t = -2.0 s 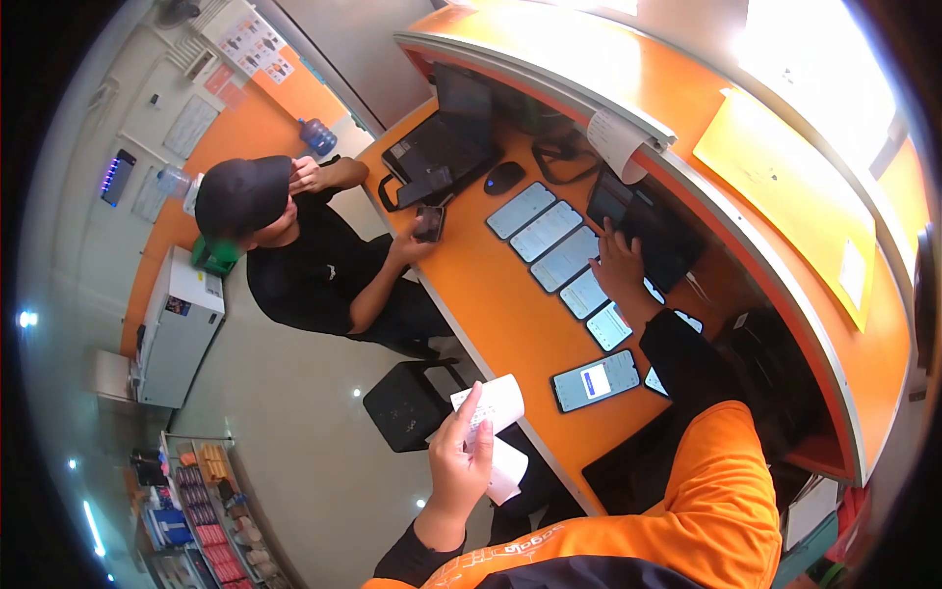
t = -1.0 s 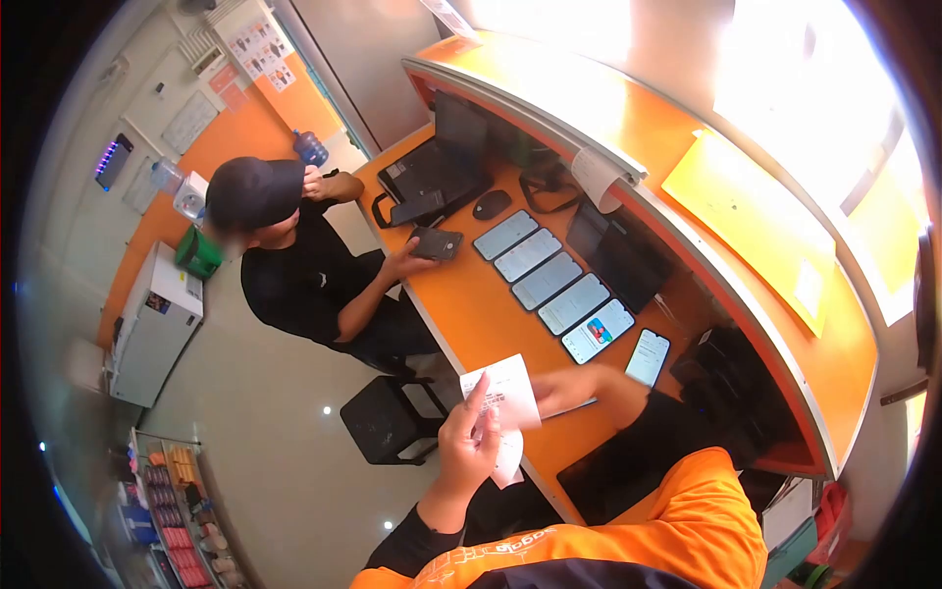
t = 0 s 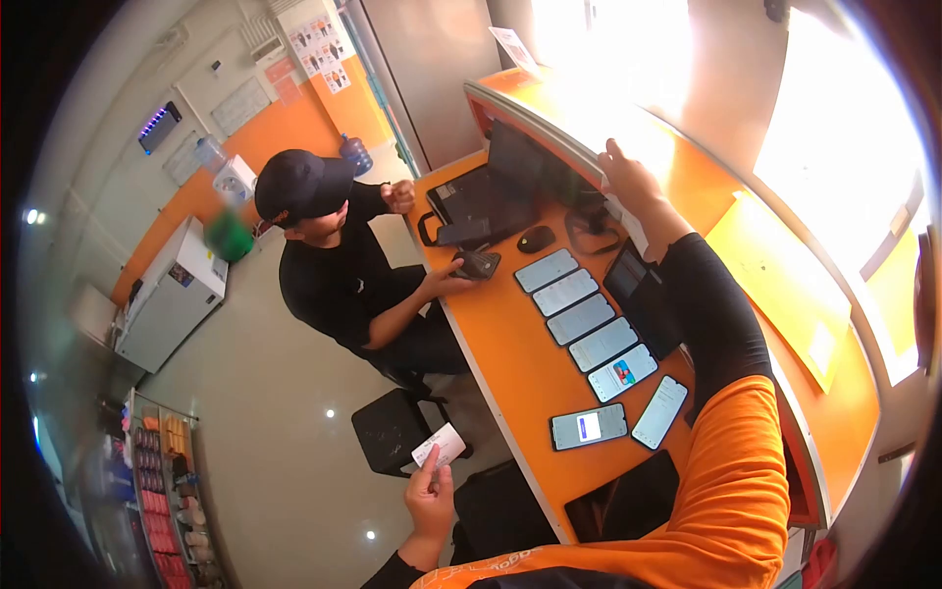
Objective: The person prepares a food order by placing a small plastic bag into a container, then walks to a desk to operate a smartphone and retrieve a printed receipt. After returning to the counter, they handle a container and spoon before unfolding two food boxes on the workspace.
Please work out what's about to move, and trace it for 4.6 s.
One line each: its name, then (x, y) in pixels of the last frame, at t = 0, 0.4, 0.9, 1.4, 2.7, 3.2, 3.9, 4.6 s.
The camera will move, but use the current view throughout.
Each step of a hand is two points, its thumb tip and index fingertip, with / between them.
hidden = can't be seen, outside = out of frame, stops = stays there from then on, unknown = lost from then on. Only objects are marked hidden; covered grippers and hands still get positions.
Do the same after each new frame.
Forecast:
white paper receipt: (571, 291) (591, 239) (609, 188) (600, 203) (601, 193) (607, 198) stops
white printed order receipt: (439, 448) (465, 455) (477, 465) (477, 472) (487, 456) (472, 462) (488, 474) (443, 529)
left hand: (446, 467)/(436, 447) (474, 478)/(465, 456) (486, 487)/(477, 466) (488, 496)/(478, 473) (486, 472)/(479, 447) (471, 477)/(465, 451) (487, 485)/(483, 460) (448, 541)/(434, 508)
right hand: (606, 187)/(605, 164) (615, 186)/(613, 180) (606, 216)/(613, 188) (612, 214)/(617, 179) (619, 211)/(623, 197) (603, 319)/(601, 286) (615, 321)/(627, 293) (539, 545)/(554, 515)

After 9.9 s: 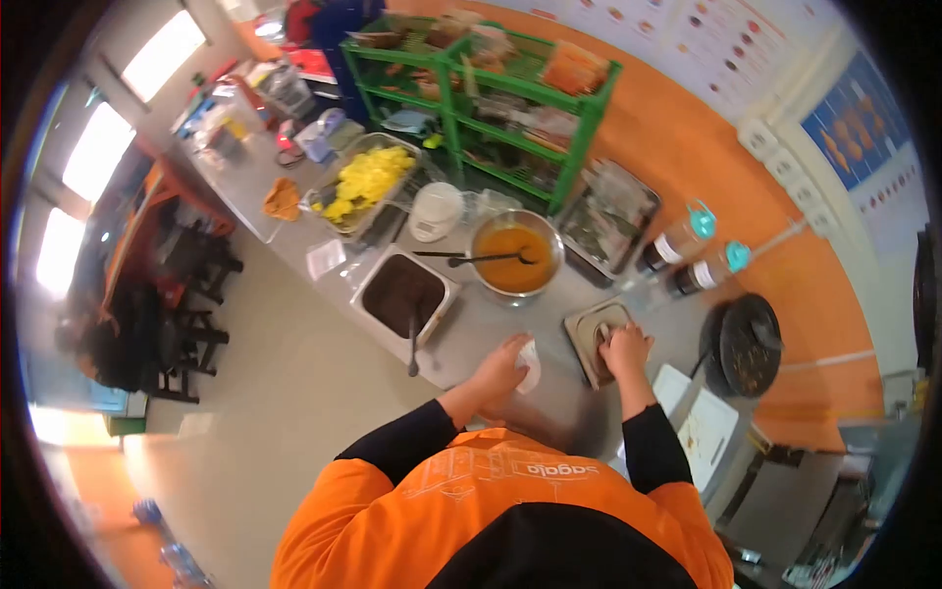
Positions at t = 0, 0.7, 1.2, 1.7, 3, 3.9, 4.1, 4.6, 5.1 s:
white printed order receipt: (527, 365) (553, 332) (561, 345) (554, 343) (350, 404) (412, 386) (474, 377) (493, 301) (496, 300)
small lidded steel container: (602, 342) (636, 328) (593, 315) stops
left hand: (524, 370)/(530, 335) (543, 352)/(553, 334) (555, 359)/(557, 335) (533, 370)/(536, 339) (345, 405)/(346, 393) (406, 394)/(414, 389) (469, 379)/(475, 370) (489, 298)/(478, 286) (489, 291)/(481, 284)
right hand: (606, 346)/(615, 337) (637, 329)/(644, 321) (597, 317)/(595, 306) (595, 374)/(602, 359) (393, 231)/(390, 221) (546, 266)/(559, 274) (541, 282)/(547, 289) (546, 273)/(556, 272) (541, 278)/(551, 280)

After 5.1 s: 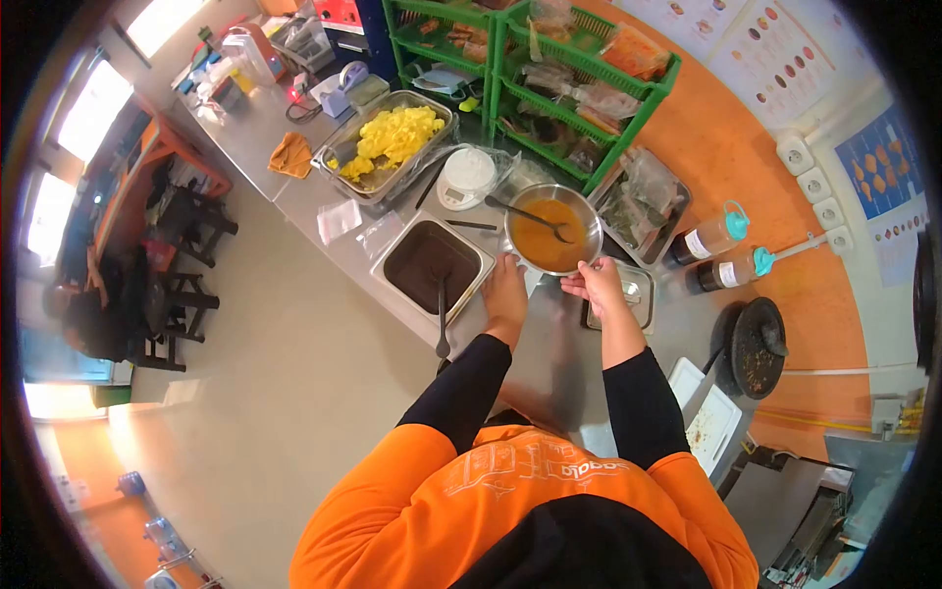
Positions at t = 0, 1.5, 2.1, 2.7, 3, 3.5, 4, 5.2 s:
orange and blue food box: hidden hidden hidden outside outside outside outside (503, 572)
left hand: (522, 268)/(514, 261) (445, 446)/(436, 430) (483, 528)/(489, 516) (498, 582)/(504, 574) (501, 581)/(507, 574) outside outside (483, 563)/(516, 569)
right hand: (579, 260)/(587, 263) (485, 565)/(468, 557) outside outside outside outside outside outside

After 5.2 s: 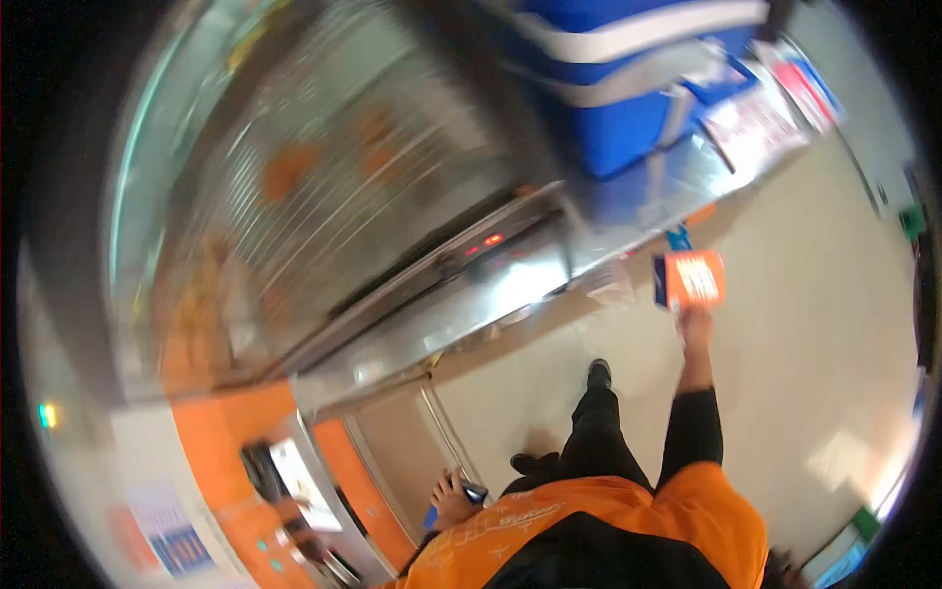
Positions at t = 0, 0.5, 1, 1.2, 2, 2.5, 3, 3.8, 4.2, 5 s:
orange and blue food box: (453, 504) (388, 558) outside outside outside outside outside outside stops
orange and blue food box: (689, 278) (440, 476) (353, 545) (352, 547) (352, 547) (352, 547) (352, 547) (363, 553) (320, 587) outside
left hand: (483, 499)/(456, 468) (397, 563)/(359, 578) outside outside outside outside outside outside outside outside
right hand: (678, 307)/(682, 315) (451, 491)/(458, 497) (354, 559)/(363, 557) outside outside outside outside (354, 567)/(339, 571) outside outside

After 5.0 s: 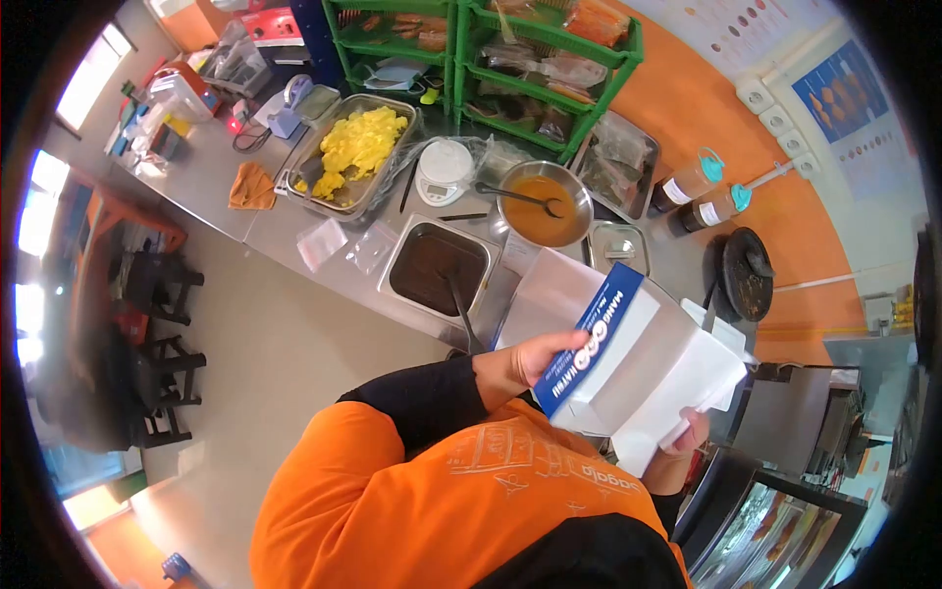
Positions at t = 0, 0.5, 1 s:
orange and blue food box: (548, 299) (556, 319) (572, 305)
orange and blue food box: (636, 364) (678, 390) (658, 348)
left hand: (584, 330)/(620, 340) (560, 395)/(575, 372) (544, 367)/(546, 365)
right hand: (691, 408)/(683, 369) (718, 378)/(719, 363) (679, 323)/(682, 313)

